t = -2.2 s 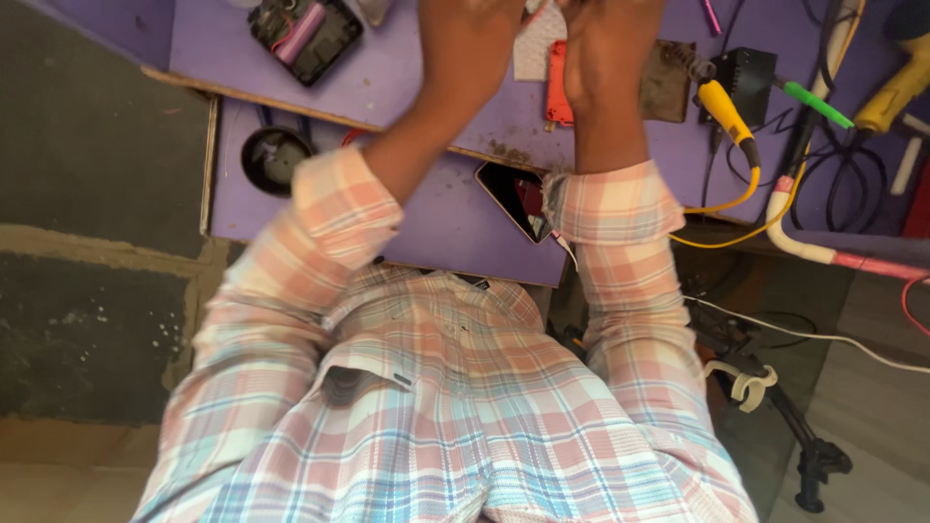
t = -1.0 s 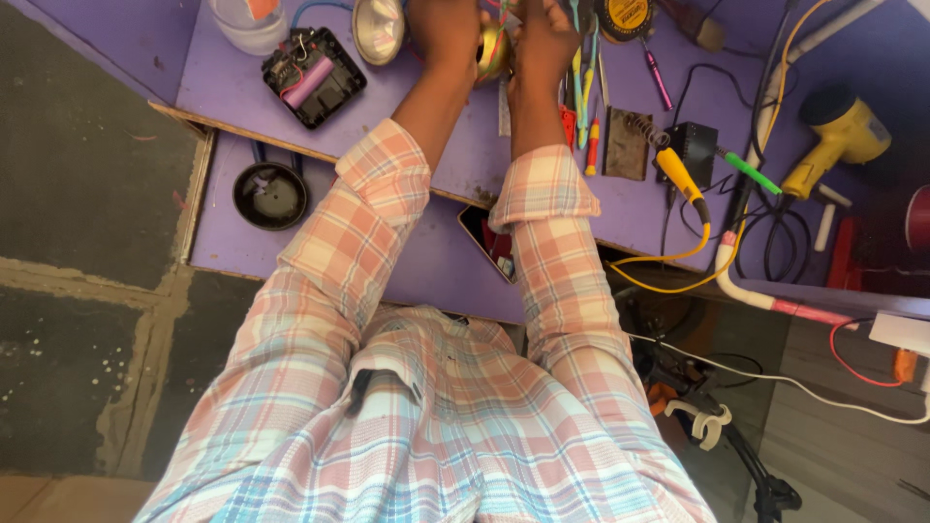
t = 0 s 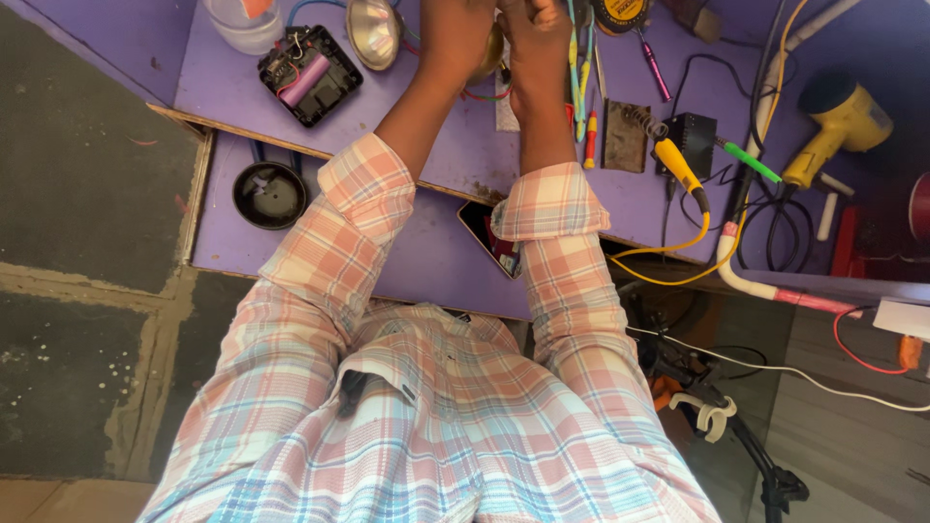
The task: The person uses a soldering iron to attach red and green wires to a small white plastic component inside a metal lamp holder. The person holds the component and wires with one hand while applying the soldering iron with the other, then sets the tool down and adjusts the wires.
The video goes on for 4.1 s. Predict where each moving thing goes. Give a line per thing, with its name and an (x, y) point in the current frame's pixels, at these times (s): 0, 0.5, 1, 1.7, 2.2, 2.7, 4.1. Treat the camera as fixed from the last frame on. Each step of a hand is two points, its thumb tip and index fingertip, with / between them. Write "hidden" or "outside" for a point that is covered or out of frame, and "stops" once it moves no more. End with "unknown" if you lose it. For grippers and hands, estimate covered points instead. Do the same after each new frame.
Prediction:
red and green wires: (494, 90) (483, 89) (496, 32) (486, 20) (485, 19) (479, 20) (487, 19)
left hand: outside/(487, 4) outside/(494, 6) outside outside outside outside outside

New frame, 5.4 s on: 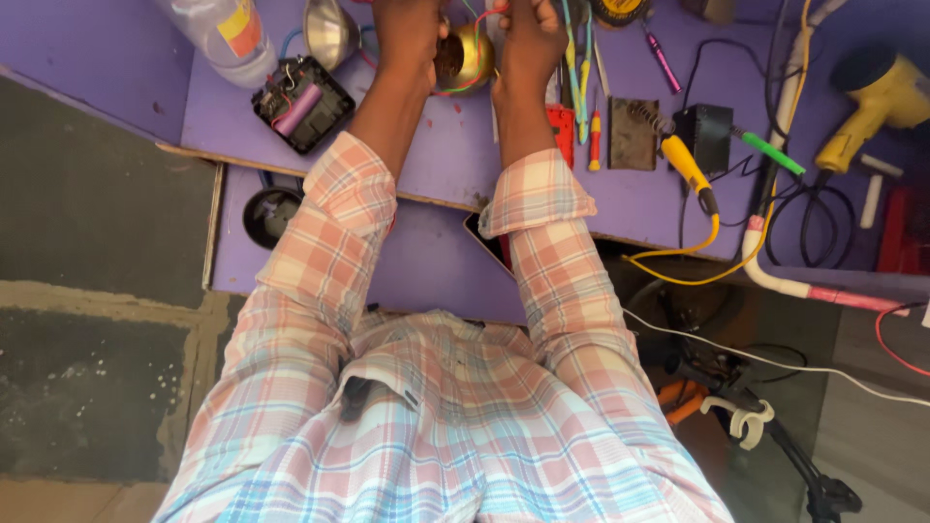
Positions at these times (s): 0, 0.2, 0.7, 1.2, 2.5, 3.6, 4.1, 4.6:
red and green wires: (478, 29) (474, 34) (473, 35) (468, 36) (470, 40) (463, 31) (468, 39) (469, 59)
left hand: outside outside outside outside outside outside/(436, 0) outside/(448, 5) (448, 0)/(450, 16)
right hand: outside outside/(504, 0) outside outside outside/(492, 4) outside/(489, 1) outside/(486, 7) (492, 4)/(488, 15)

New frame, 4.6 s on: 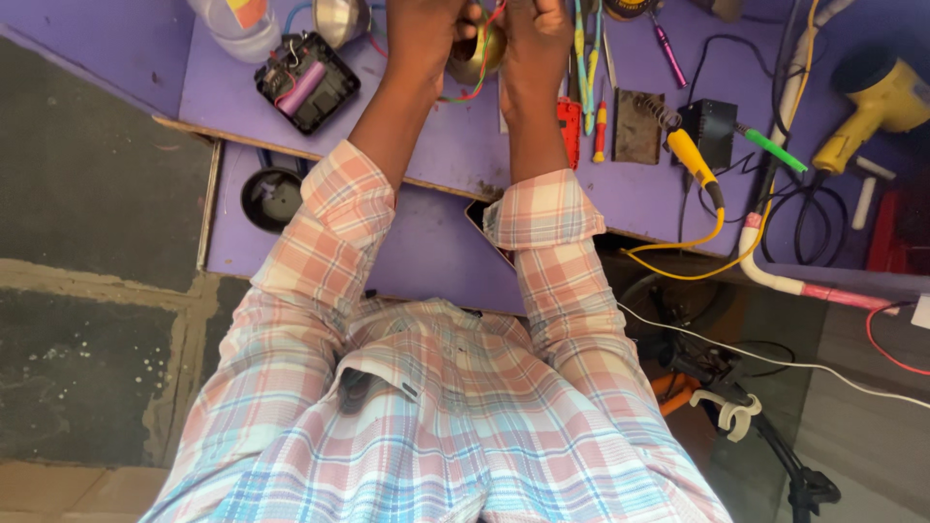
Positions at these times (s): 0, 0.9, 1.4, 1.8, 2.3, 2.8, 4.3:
red and green wires: (484, 41) (484, 89) (492, 25) (476, 24) (480, 11) (477, 26) (473, 11)
left hand: outside (487, 5)/(492, 14) outside outside outside outside outside
right hand: outside (497, 11)/(496, 5) outside outside outside outside outside

